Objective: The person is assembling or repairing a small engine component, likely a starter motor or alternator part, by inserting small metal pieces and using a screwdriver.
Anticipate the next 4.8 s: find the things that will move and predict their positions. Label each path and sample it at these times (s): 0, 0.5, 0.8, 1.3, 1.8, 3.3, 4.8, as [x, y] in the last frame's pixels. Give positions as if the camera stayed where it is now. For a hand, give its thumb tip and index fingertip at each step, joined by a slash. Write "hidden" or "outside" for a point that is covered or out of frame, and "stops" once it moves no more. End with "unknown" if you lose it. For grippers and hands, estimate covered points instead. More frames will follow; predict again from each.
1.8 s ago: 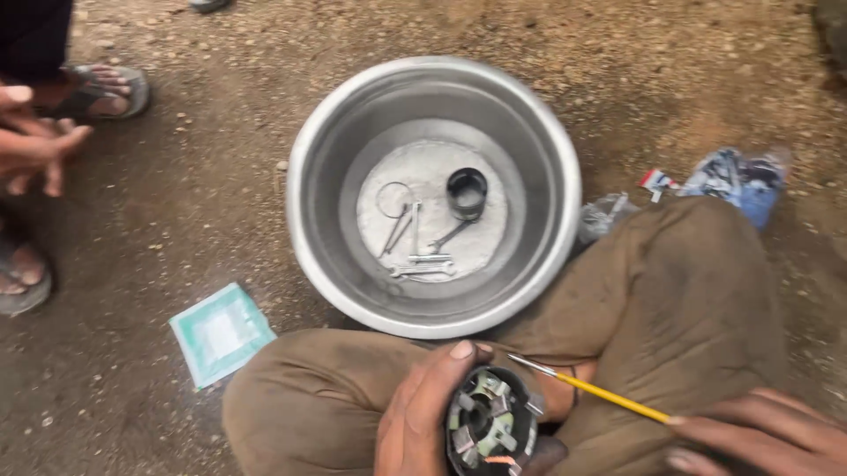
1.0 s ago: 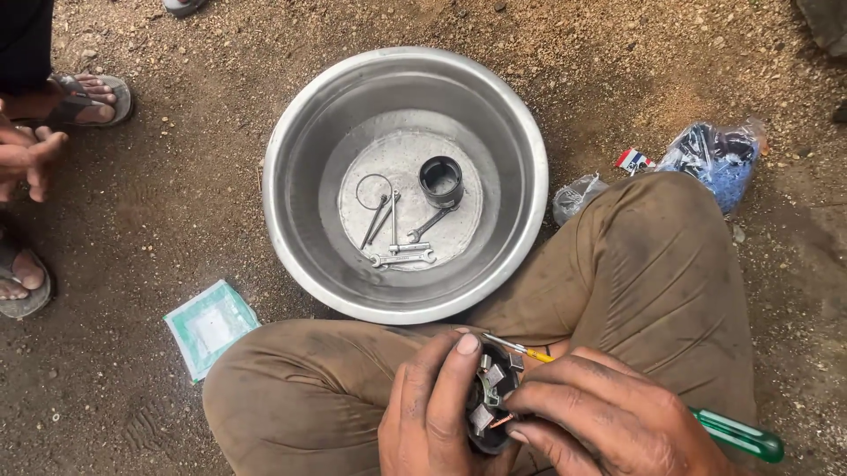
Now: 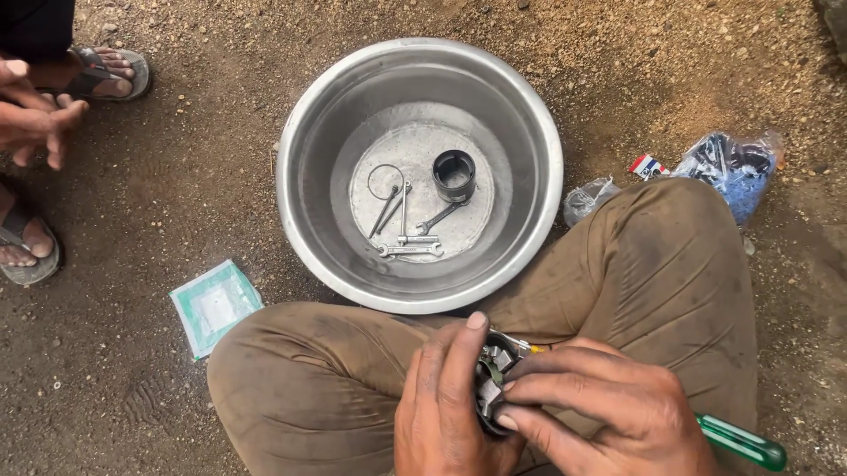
round motor end cap with brush holder: [498, 383] [511, 382] [515, 386] [513, 390] [516, 387] [522, 386] [519, 368]
left hand: [523, 383]/[469, 316] [538, 377]/[487, 320] [557, 381]/[488, 326] [557, 380]/[486, 334] [554, 376]/[493, 333] [555, 374]/[507, 338] [564, 356]/[498, 316]
right hand: [510, 423]/[514, 384] [527, 401]/[529, 374] [536, 406]/[532, 381] [539, 419]/[519, 396] [528, 409]/[525, 392] [535, 408]/[533, 388] [532, 396]/[529, 372]

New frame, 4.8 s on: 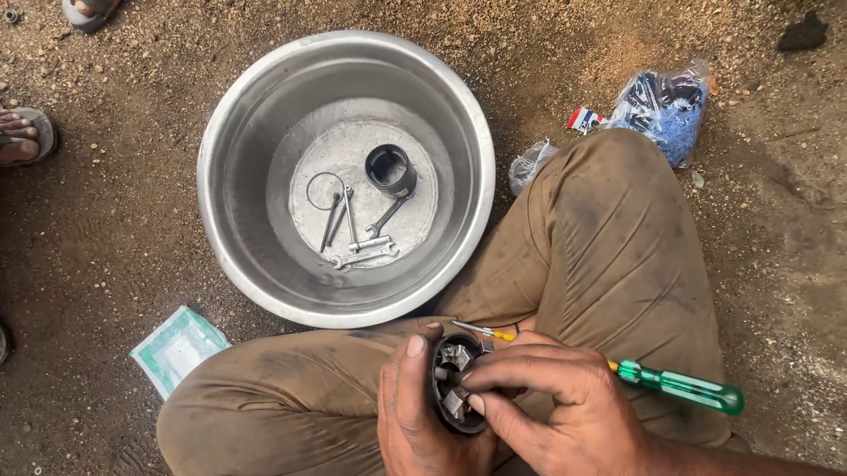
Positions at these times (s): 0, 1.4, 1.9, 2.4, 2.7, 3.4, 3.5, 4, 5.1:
round motor end cap with brush holder: [459, 383] [470, 388] [481, 386] [465, 393] [464, 391] [481, 427] [484, 434] [491, 446] [505, 462]
left hand: [500, 361]/[413, 344] [506, 369]/[429, 345] [503, 373]/[449, 342] [487, 392]/[434, 332] [508, 407]/[425, 334] outside/[448, 329] outside/[451, 333] outside/[471, 339] outside/[479, 328]
right hand: [484, 403]/[475, 382] [493, 403]/[477, 389] [495, 409]/[481, 391] [491, 419]/[470, 388] [484, 404]/[468, 380] [495, 439]/[486, 421] [496, 442]/[487, 425] [498, 449]/[483, 421] [506, 463]/[490, 424]

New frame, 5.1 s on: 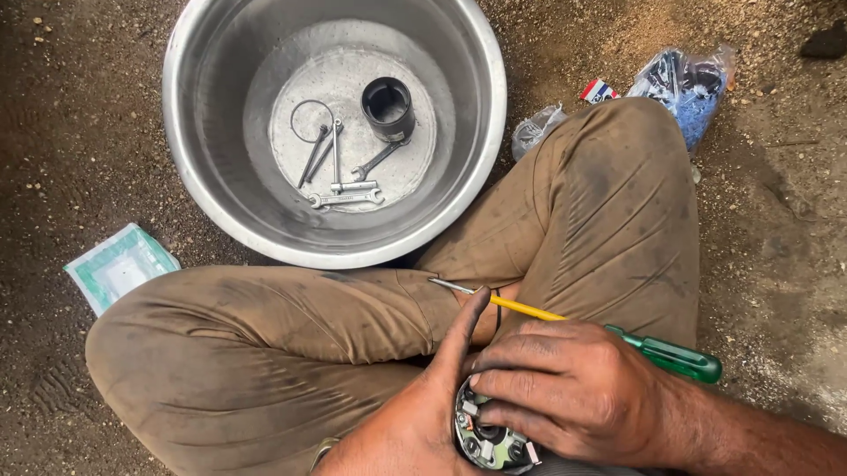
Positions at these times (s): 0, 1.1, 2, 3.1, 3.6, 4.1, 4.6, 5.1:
round motor end cap with brush holder: [491, 426] [490, 399] [475, 459] outside [467, 475] outside outside outside
left hand: outside/[477, 291] [519, 446]/[455, 289] outside/[486, 321] outside/[486, 351] outside/[464, 470] outside outside outside
right hand: [493, 427]/[484, 386] [501, 386]/[493, 336] [521, 468]/[492, 446] outside outside/[502, 461] outside/[513, 466] outside outside

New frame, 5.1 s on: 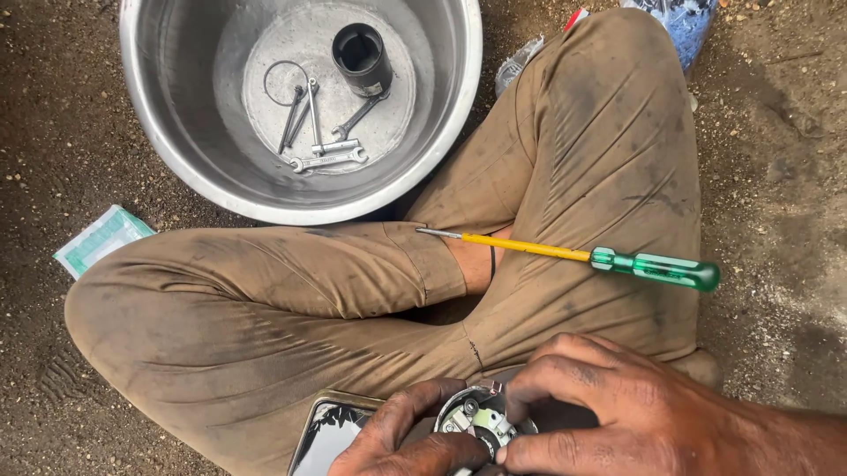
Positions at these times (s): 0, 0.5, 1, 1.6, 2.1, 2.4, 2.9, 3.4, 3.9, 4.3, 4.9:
round motor end cap with brush holder: [482, 430] [481, 444] [482, 463] [477, 462] [473, 472] [462, 466] [460, 475] [459, 467] [466, 464] [472, 460] [483, 458]
left hand: [461, 464]/[480, 449] [458, 455]/[438, 391] [436, 463]/[433, 409] outside/[469, 438] outside/[458, 463] outside/[442, 453] outside/[431, 463] outside/[431, 470] outside/[434, 466] outside/[442, 449] outside/[450, 467]
right hand: outside/[517, 455] [545, 462]/[489, 397] outside/[506, 418] outside/[511, 461] outside outside/[480, 475] outside/[486, 475] outside/[484, 468] outside/[479, 472] outside/[492, 475] outside/[497, 462]

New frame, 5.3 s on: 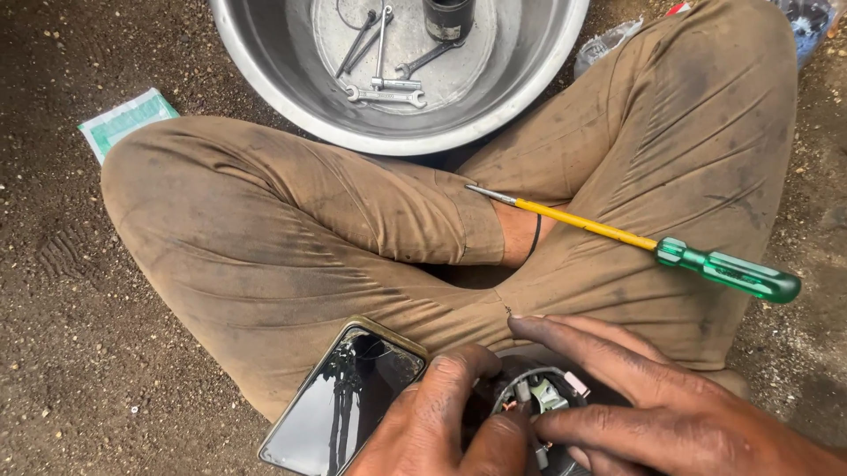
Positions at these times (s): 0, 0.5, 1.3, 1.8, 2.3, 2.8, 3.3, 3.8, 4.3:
round motor end cap with brush holder: [537, 411] [526, 412] [530, 409] [528, 400] [518, 400] [518, 383] [509, 378] [510, 372] [300, 290]
left hand: [506, 410]/[491, 383] [501, 411]/[489, 367] [509, 423]/[496, 382] [505, 415]/[504, 396] [496, 419]/[502, 409] [486, 408]/[495, 391] [488, 419]/[496, 404] [494, 396]/[495, 398] [331, 309]/[300, 294]
right hand: [577, 472]/[539, 427] [567, 445]/[523, 372] [580, 461]/[521, 418] [605, 445]/[547, 416] [595, 452]/[546, 418] [579, 439]/[544, 390] [577, 429]/[550, 334] [590, 405]/[557, 358] [610, 273]/[615, 218]

